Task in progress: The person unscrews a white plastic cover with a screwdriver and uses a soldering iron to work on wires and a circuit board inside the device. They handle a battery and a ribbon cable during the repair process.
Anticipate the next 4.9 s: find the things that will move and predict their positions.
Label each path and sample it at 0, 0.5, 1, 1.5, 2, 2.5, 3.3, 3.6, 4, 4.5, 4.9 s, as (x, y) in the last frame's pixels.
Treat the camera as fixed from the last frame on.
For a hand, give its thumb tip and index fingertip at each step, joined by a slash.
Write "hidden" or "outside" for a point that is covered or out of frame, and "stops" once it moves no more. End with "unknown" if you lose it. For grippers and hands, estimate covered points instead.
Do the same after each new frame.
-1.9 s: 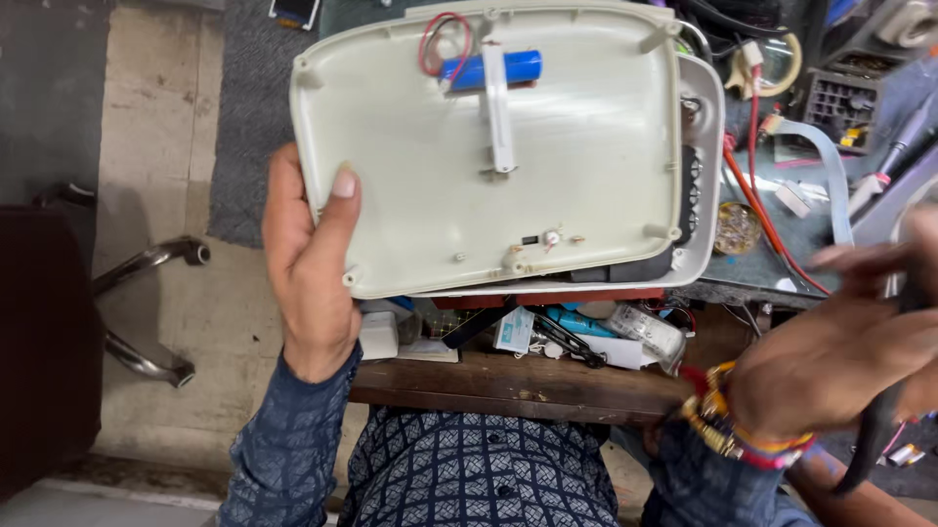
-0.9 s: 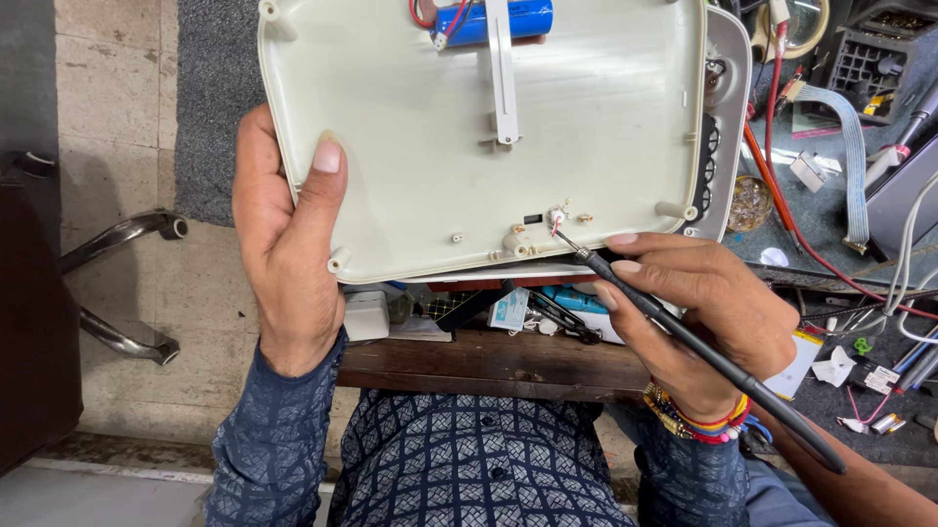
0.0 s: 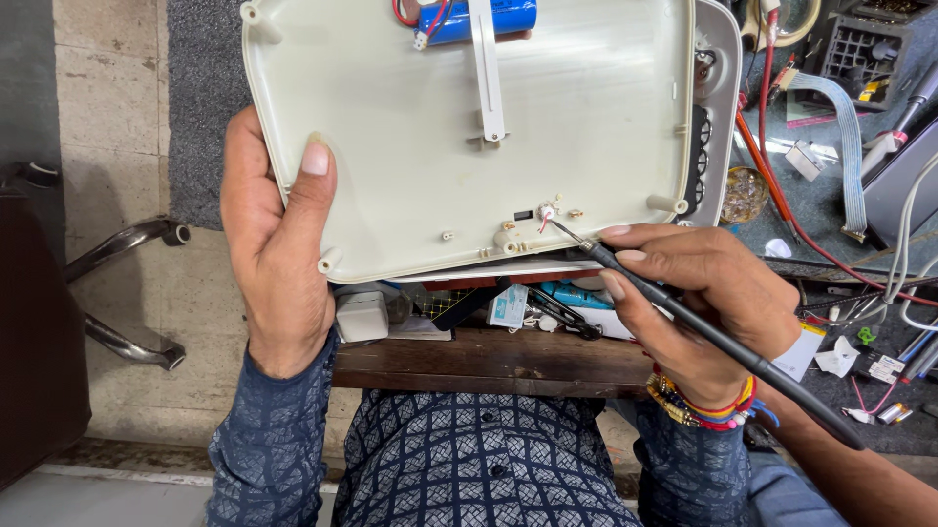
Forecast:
white plastic cover with blue battery: (469, 120) (466, 115) (486, 103) (486, 103) (486, 103) (486, 103) (478, 101) (478, 105) (476, 113) (470, 118) (467, 127)
black soldering iron: (686, 316) outside (875, 132) outside outside (662, 277) (652, 280) (646, 279) (649, 274) (650, 260) (651, 263)
ribbon cable with small red circuit board: (849, 123) (849, 123) (849, 123) (896, 53) (511, 43) (512, 71) (538, 73) (534, 79) (533, 81) (526, 78) (544, 106)
left hand: (315, 151)/(312, 123) (301, 144)/(301, 103) (220, 216)/(114, 134) (588, 218)/(638, 154) (533, 37)/(533, 54) (578, 138)/(557, 155) (503, 278)/(505, 188) (506, 282)/(510, 196) (503, 275)/(510, 214) stops
right hand: (608, 264)/(638, 262) (908, 154)/outside (836, 155)/(865, 124) (905, 135)/outside (786, 81)/(848, 46) (610, 241)/(611, 230) (608, 232)/(602, 229) (600, 236)/(597, 231) (601, 235)/(597, 230) (609, 226)/(604, 229) (590, 218)/(614, 238)

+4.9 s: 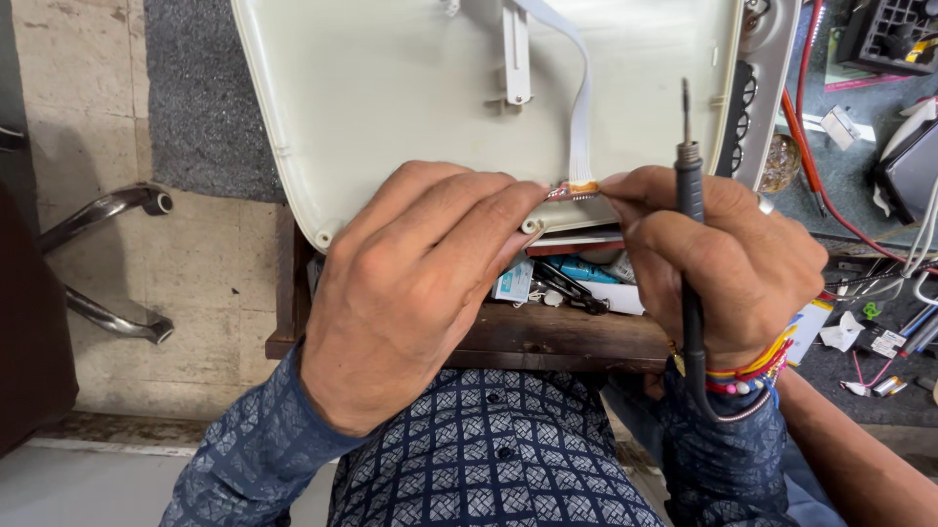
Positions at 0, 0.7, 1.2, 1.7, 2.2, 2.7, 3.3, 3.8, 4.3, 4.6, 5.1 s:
black soldering iron: (690, 242) (702, 232) (693, 234) (687, 246) (806, 170) (800, 322) (749, 275) stops
ribbon cable with small red circuit board: (583, 62) (576, 77) (579, 80) (583, 71) (698, 35) (674, 30) stops
left hand: (523, 244)/(533, 186) (526, 248)/(530, 189) (529, 247)/(531, 187) (526, 239)/(532, 188) (552, 249)/(536, 161) (564, 174)/(553, 164) (540, 182)/(559, 151) stops
right hand: (623, 191)/(651, 214) (621, 187)/(671, 224) (613, 193)/(661, 226) (620, 199)/(650, 224) (733, 125)/(763, 158) (722, 267)/(719, 218) (649, 231)/(669, 223) (630, 225)/(660, 215) (624, 227)/(658, 214) (622, 225)/(654, 211) (629, 232)/(656, 218)

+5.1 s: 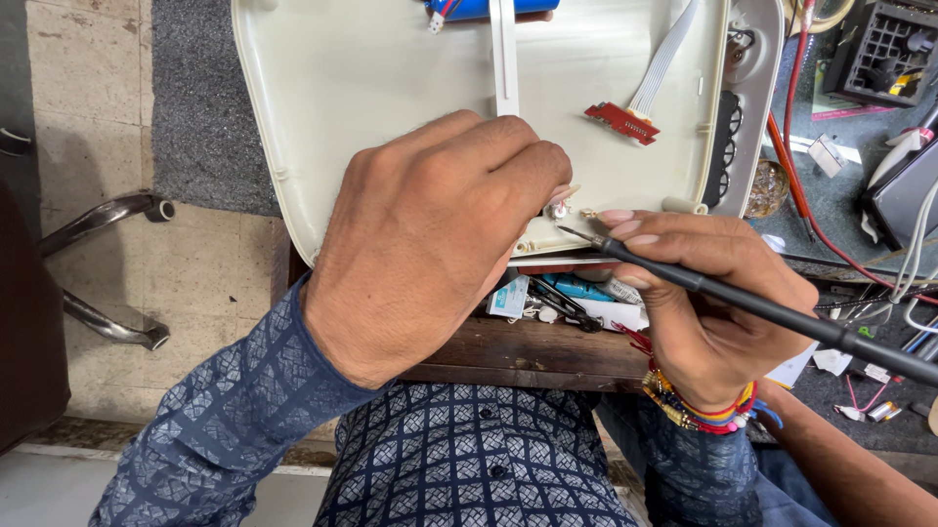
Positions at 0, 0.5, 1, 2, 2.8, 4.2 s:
black soldering iron: (730, 296) (713, 299) (705, 303) (729, 296) (725, 292) (677, 322)
right hand: (620, 251)/(647, 237) (617, 249)/(642, 239) (612, 249)/(646, 241) (619, 249)/(654, 239) (623, 243)/(657, 236) (598, 276)/(628, 266)

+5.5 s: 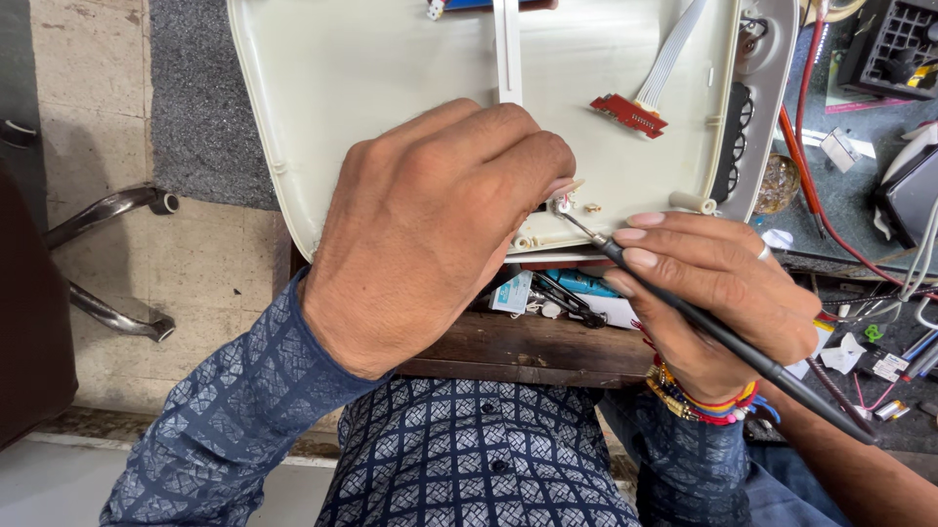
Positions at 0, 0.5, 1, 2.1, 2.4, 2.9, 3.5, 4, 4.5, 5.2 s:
white plastic cover with blue battery: (485, 83) (485, 83) (485, 83) (485, 83) (485, 83) (485, 83) (485, 83) (485, 83) (485, 83) (491, 104)
black soldering iron: (689, 312) (692, 320) (688, 321) (707, 310) (709, 310) (721, 309) (730, 306) (792, 238) (760, 308) (650, 288)
ribbon cable with small red circuit board: (670, 51) (670, 51) (670, 51) (670, 51) (670, 51) (670, 51) (670, 51) (670, 51) (639, 124) (599, 70)
left hand: (543, 188)/(550, 175) (543, 191)/(551, 175) (544, 190)/(552, 173) (535, 189)/(552, 174) (545, 187)/(551, 174) (551, 185)/(551, 175) (554, 185)/(550, 173) (545, 191)/(557, 145) (529, 297)/(520, 178) (519, 270)/(524, 211)
right hand: (608, 267)/(638, 258) (608, 266)/(637, 257) (601, 264)/(631, 257) (613, 258)/(645, 248) (617, 259)/(649, 250) (622, 258)/(655, 244) (643, 259)/(678, 252) (724, 178)/(732, 152) (662, 230)/(669, 216) (605, 240)/(599, 231)

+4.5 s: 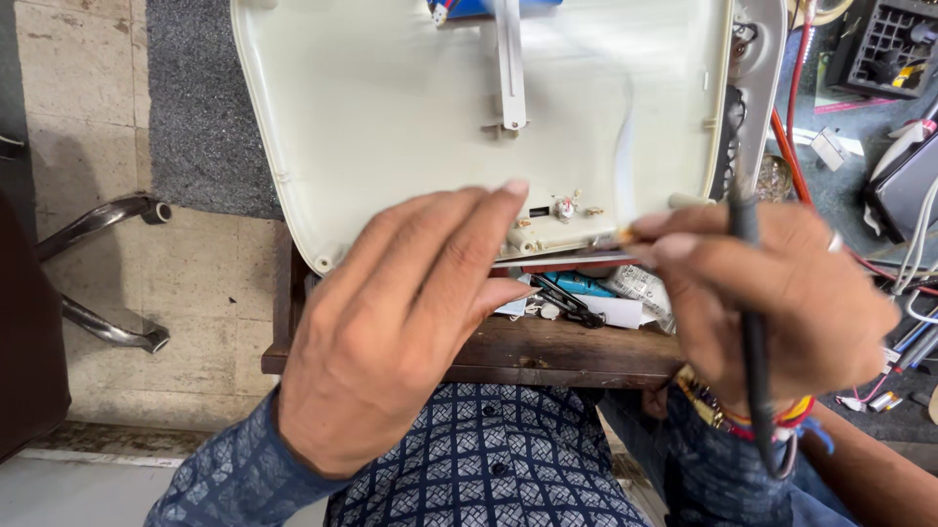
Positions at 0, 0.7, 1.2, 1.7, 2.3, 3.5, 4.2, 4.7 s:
black soldering iron: (750, 300) (649, 280) (649, 273) (683, 255) (677, 239) (678, 244) (679, 250) (668, 260)
ribbon cable with small red circuit board: (626, 124) (585, 73) (583, 75) (569, 81) (571, 99) (563, 104) (568, 104) (563, 70)
left hand: (525, 296)/(512, 180) (514, 270)/(518, 212) (505, 266)/(525, 221) (499, 255)/(514, 217) (504, 250)/(516, 215) (538, 229)/(516, 212) (525, 235)/(526, 204) (514, 246)/(526, 216)
right hand: (653, 226)/(659, 213) (598, 239)/(591, 230) (601, 244)/(594, 228) (632, 202)/(625, 207) (624, 197)/(630, 215) (616, 204)/(641, 218) (602, 203)/(642, 222) (589, 220)/(631, 236)

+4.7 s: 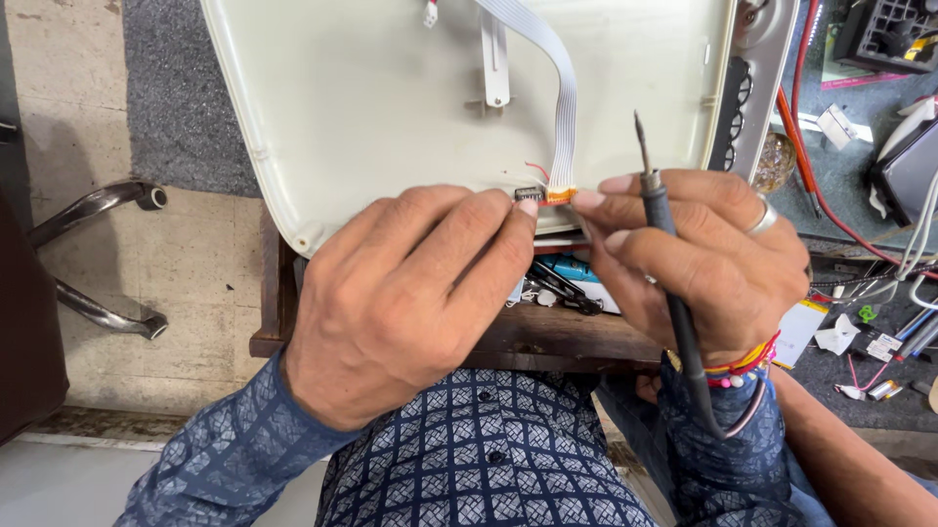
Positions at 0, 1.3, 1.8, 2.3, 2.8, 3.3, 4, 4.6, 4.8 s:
white plastic cover with blue battery: (471, 85) (471, 85) (468, 90) (495, 72) (495, 72) (469, 44) outside outside outside
black soldering iron: (667, 263) (719, 188) (682, 177) outside outside outside stops
ribbon cable with small red circuit board: (557, 53) (528, 41) (518, 46) (549, 14) stops
left hand: (503, 244)/(516, 212) (494, 255)/(540, 195) (504, 251)/(517, 222) (529, 289)/(560, 236) (240, 165)/(108, 76) (239, 123)/(268, 122) (288, 93)/(209, 22) (307, 105)/(204, 7) (150, 63)/outside
right hand: (584, 216)/(628, 235) (584, 191)/(692, 165) (580, 187)/(656, 140) outside outside (871, 134)/outside (682, 96)/outside (696, 91)/outside (852, 77)/outside

